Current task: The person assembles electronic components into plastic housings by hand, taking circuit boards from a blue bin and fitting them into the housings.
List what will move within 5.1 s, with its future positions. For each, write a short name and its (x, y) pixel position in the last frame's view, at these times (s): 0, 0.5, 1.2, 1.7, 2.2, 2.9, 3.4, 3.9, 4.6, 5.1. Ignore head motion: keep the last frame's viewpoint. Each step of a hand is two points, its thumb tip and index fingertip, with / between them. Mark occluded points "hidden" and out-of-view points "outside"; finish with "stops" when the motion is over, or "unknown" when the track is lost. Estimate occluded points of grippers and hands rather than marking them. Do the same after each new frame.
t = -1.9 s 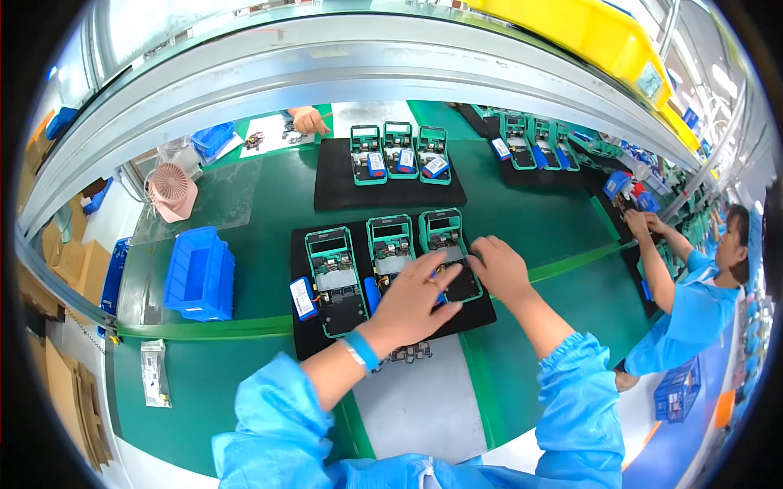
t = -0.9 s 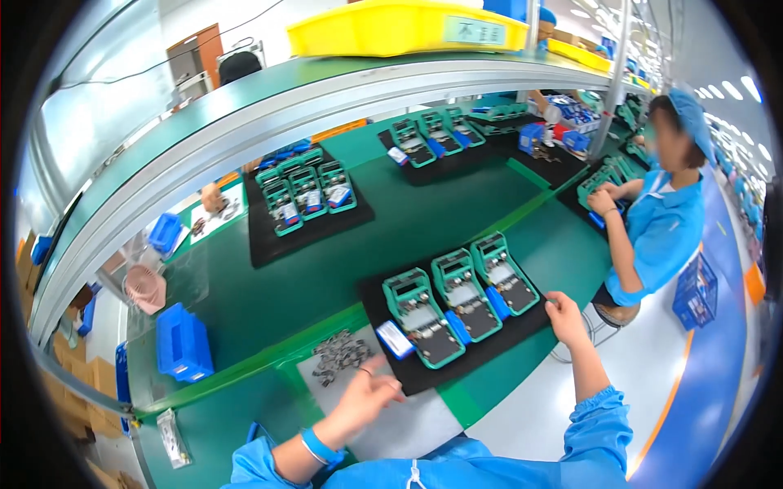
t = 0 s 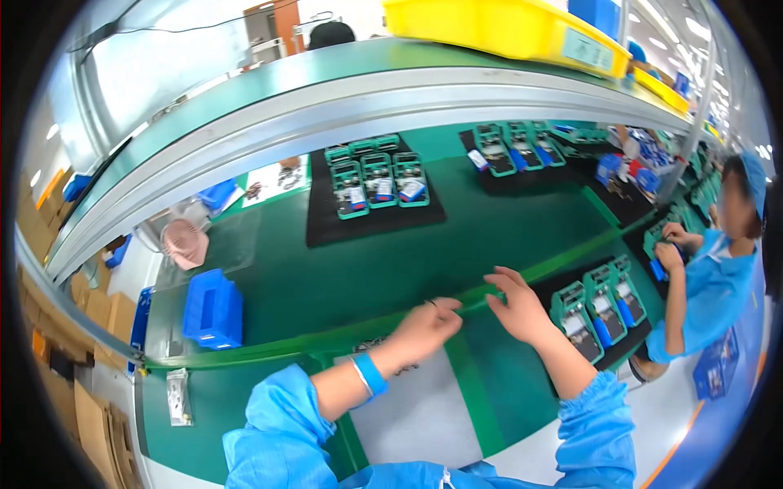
black tray with three green housings: (374, 202) (373, 207) (373, 279) (380, 307) (387, 304) stops
blue battery pack: (356, 198) (356, 198) (346, 283) (355, 311) (367, 305) (318, 316) stops
blue battery pack: (384, 189) (384, 189) (384, 267) (397, 293) stops
blue battery pack: (412, 191) (412, 191) (418, 270) (430, 294) stops
green plastic housing: (349, 189) (349, 189) (336, 269) (344, 290) stops
left hand: (458, 323)/(456, 307) (312, 239)/(307, 238) (290, 341)/(300, 339) (325, 359)/(321, 336) (384, 322)/(377, 295) (374, 339)/(372, 317) stops
right hand: (494, 297)/(494, 277) (434, 226)/(445, 209) (460, 310)/(466, 306) (430, 371)/(428, 363) (435, 383)/(432, 379) (371, 290)/(370, 289) (374, 293)/(371, 289) (379, 293)/(375, 289) (375, 289)/(373, 285) (366, 286)/(363, 281)

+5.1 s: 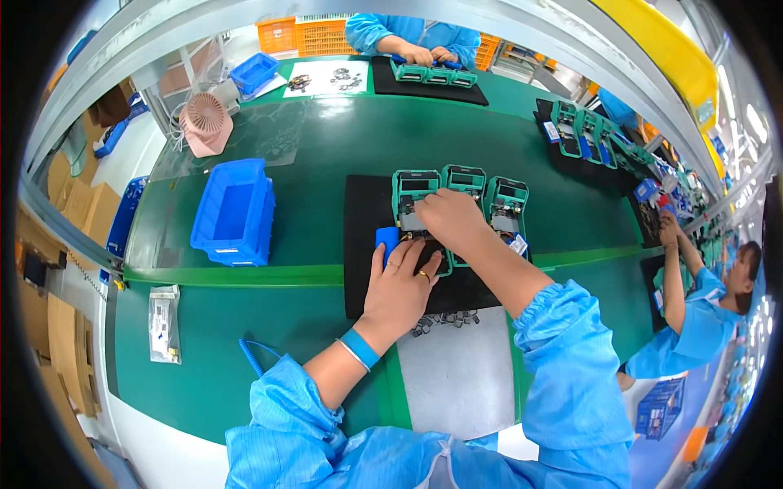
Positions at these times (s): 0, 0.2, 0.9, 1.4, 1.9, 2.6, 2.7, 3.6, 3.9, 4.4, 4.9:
blue battery pack: (387, 242) (387, 242) (358, 240) (356, 253) stops
blue battery pack: (477, 239) (477, 239) (477, 239) (475, 241) hidden hidden hidden hidden hidden hidden (425, 258)
green plastic housing: (418, 220) (418, 220) (394, 225) stops
left hand: (434, 278)/(438, 256) (433, 280)/(438, 257) (399, 284)/(406, 257) (479, 265)/(486, 223) (452, 266)/(456, 228) (456, 292)/(463, 259) (461, 292)/(467, 260) (461, 293)/(466, 261) (461, 290)/(468, 256) (451, 290)/(463, 255) (441, 290)/(452, 256)
right hand: (431, 221)/(429, 215) (432, 220)/(430, 212) (483, 311)/(486, 307) (490, 336)/(482, 326) (484, 325)/(486, 323) (476, 253)/(478, 252) (472, 242)/(474, 241) (470, 232)/(468, 226) (469, 233)/(470, 226) (443, 340)/(428, 327) (470, 354)/(470, 348)

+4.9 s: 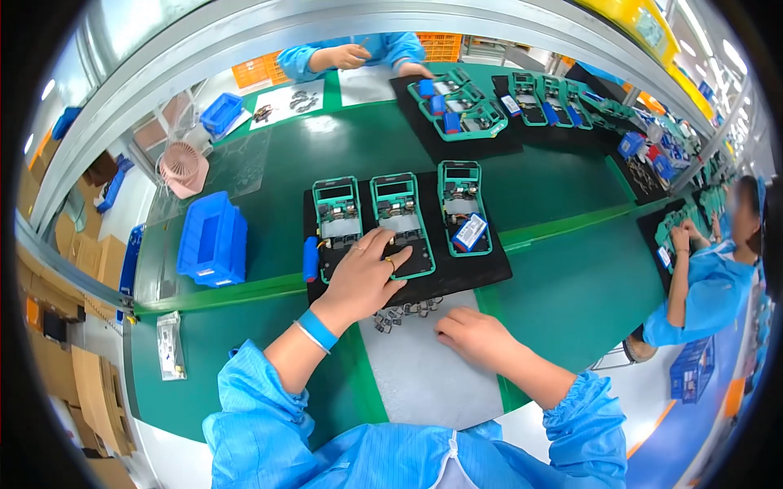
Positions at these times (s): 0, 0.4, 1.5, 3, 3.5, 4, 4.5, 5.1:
black tray with three green housings: (406, 238) (406, 238) (406, 238) (403, 237) (515, 289) (581, 282) (601, 276) (601, 276)
black tray with three green housings: (455, 116) (455, 116) (455, 116) (455, 116) (455, 116) (455, 116) (455, 116) (410, 131)
blue battery pack: (311, 258) (311, 258) (311, 258) (306, 250) (462, 306) (555, 310) hidden hidden
blue battery pack: (366, 251) (366, 251) (366, 251) (374, 253) (525, 308) (600, 300) (613, 293) (613, 293)
blue battery pack: (470, 232) (477, 237) hidden (440, 239) (568, 290) (627, 276) (635, 269) (635, 269)
green plastic housing: (340, 229) (340, 229) (340, 229) (339, 225) (490, 275) (570, 277) (588, 272) (588, 272)
left hand: (404, 282)/(409, 247) (479, 255)/(486, 228) (475, 270)/(479, 239) (306, 272)/(305, 261) (461, 348)/(443, 311) (549, 343)/(538, 321) (413, 198)/(408, 189) (337, 158)/(331, 158)
right hand: (447, 342)/(445, 336) (439, 349)/(440, 345) (482, 223)/(483, 220) (503, 267)/(502, 260) (603, 308)/(599, 304) (622, 313)/(629, 299) (502, 231)/(504, 208) (471, 181)/(478, 167)

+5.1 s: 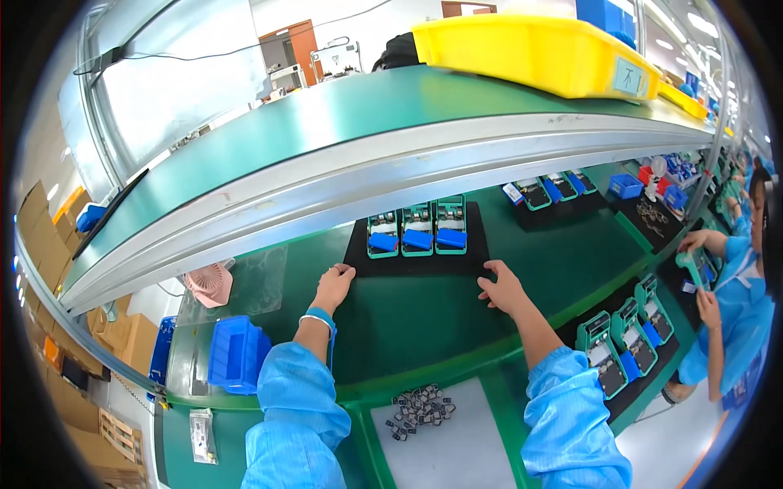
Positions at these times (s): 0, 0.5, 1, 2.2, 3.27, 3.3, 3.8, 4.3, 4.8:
black tray with three green housings: (416, 241) (418, 286) (422, 345) stops
blue battery pack: (383, 242) (378, 301) (381, 380) (337, 370) (327, 370) stops
blue battery pack: (417, 240) (419, 291) (428, 357) (441, 347) hidden hidden hidden hidden (439, 352)
blue battery pack: (451, 238) (459, 282) (469, 347) stops
green plastic housing: (383, 232) (373, 282) (369, 362) (349, 353) stops
left hand: (352, 270)/(347, 268) (353, 345)/(349, 343) (361, 436)/(353, 417) (355, 361)/(340, 341) (409, 387)/(403, 366) (409, 387)/(403, 366) (409, 387)/(401, 366) (395, 388)/(391, 368) (437, 370)/(432, 339)
right hand: (481, 280)/(488, 263) (486, 318)/(497, 308) (513, 377)/(519, 362) (462, 414)/(462, 408) (401, 339)/(399, 336) (401, 339)/(398, 335) (397, 334)/(394, 331) (408, 366)/(409, 361) (447, 420)/(453, 413)

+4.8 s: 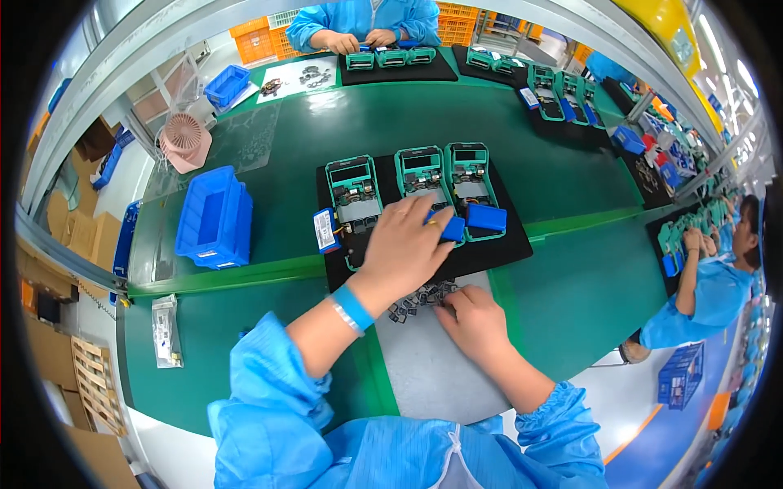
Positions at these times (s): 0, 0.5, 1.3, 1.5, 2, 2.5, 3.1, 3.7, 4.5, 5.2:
blue battery pack: (448, 226) (424, 212) (388, 208) stops
blue battery pack: (486, 218) (486, 218) (486, 218) hidden hidden hidden hidden hidden (487, 219) (447, 196)
left hand: (444, 246)/(446, 209) (421, 196)/(416, 178) (438, 258)/(430, 221) (442, 255)/(435, 221) stops
right hand: (442, 310)/(449, 302) (468, 320)/(472, 321) (460, 279)/(463, 275) (448, 207)/(449, 204) (447, 205)/(448, 201) (444, 204)/(444, 199) (447, 200)/(443, 192) (445, 217)/(448, 213) (446, 314)/(446, 307) (508, 209)/(509, 205)

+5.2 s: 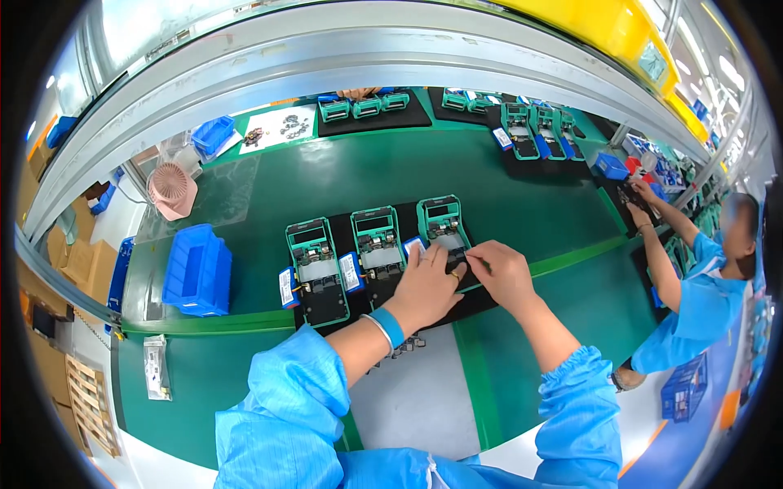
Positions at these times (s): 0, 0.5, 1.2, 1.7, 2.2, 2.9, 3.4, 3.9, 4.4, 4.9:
black tray with three green housings: (391, 265) (391, 265) (391, 265) (391, 265) (405, 270) (563, 338) (587, 329) stops
black tray with three green housings: (373, 112) (373, 112) (373, 112) (373, 112) (373, 112) (373, 112) (373, 112) (373, 112) (373, 112) (381, 177)
blue battery pack: (288, 287) (288, 287) (288, 287) (288, 287) (300, 269) (523, 348) (542, 345) stops
blue battery pack: (351, 271) (351, 271) (351, 271) (351, 271) (369, 269) hidden hidden (586, 333) (586, 333) hidden
blue battery pack: (415, 249) (421, 256) (421, 256) (421, 256) (431, 257) (599, 328) (615, 314) (615, 314) (615, 314) hidden
green plastic housing: (317, 271) (317, 271) (317, 271) (317, 271) (335, 258) (541, 323) (559, 315) (555, 319) (563, 328) (563, 328)
left hand: (454, 296)/(460, 264) (455, 303)/(460, 271) (459, 304)/(462, 270) (360, 298)/(359, 266) (314, 294)/(294, 269) (526, 396)/(498, 353) (512, 389)/(498, 356) (467, 402)/(465, 367) (388, 341)/(389, 318) (381, 342)/(389, 337)
right hand: (474, 260)/(475, 257) (464, 253)/(462, 249) (465, 243)/(464, 237) (495, 270)/(497, 265) (502, 288)/(504, 277) (625, 353)/(632, 345) (547, 359)/(557, 356) (544, 364)/(555, 361) (437, 280)/(440, 261) (378, 219)/(390, 205)

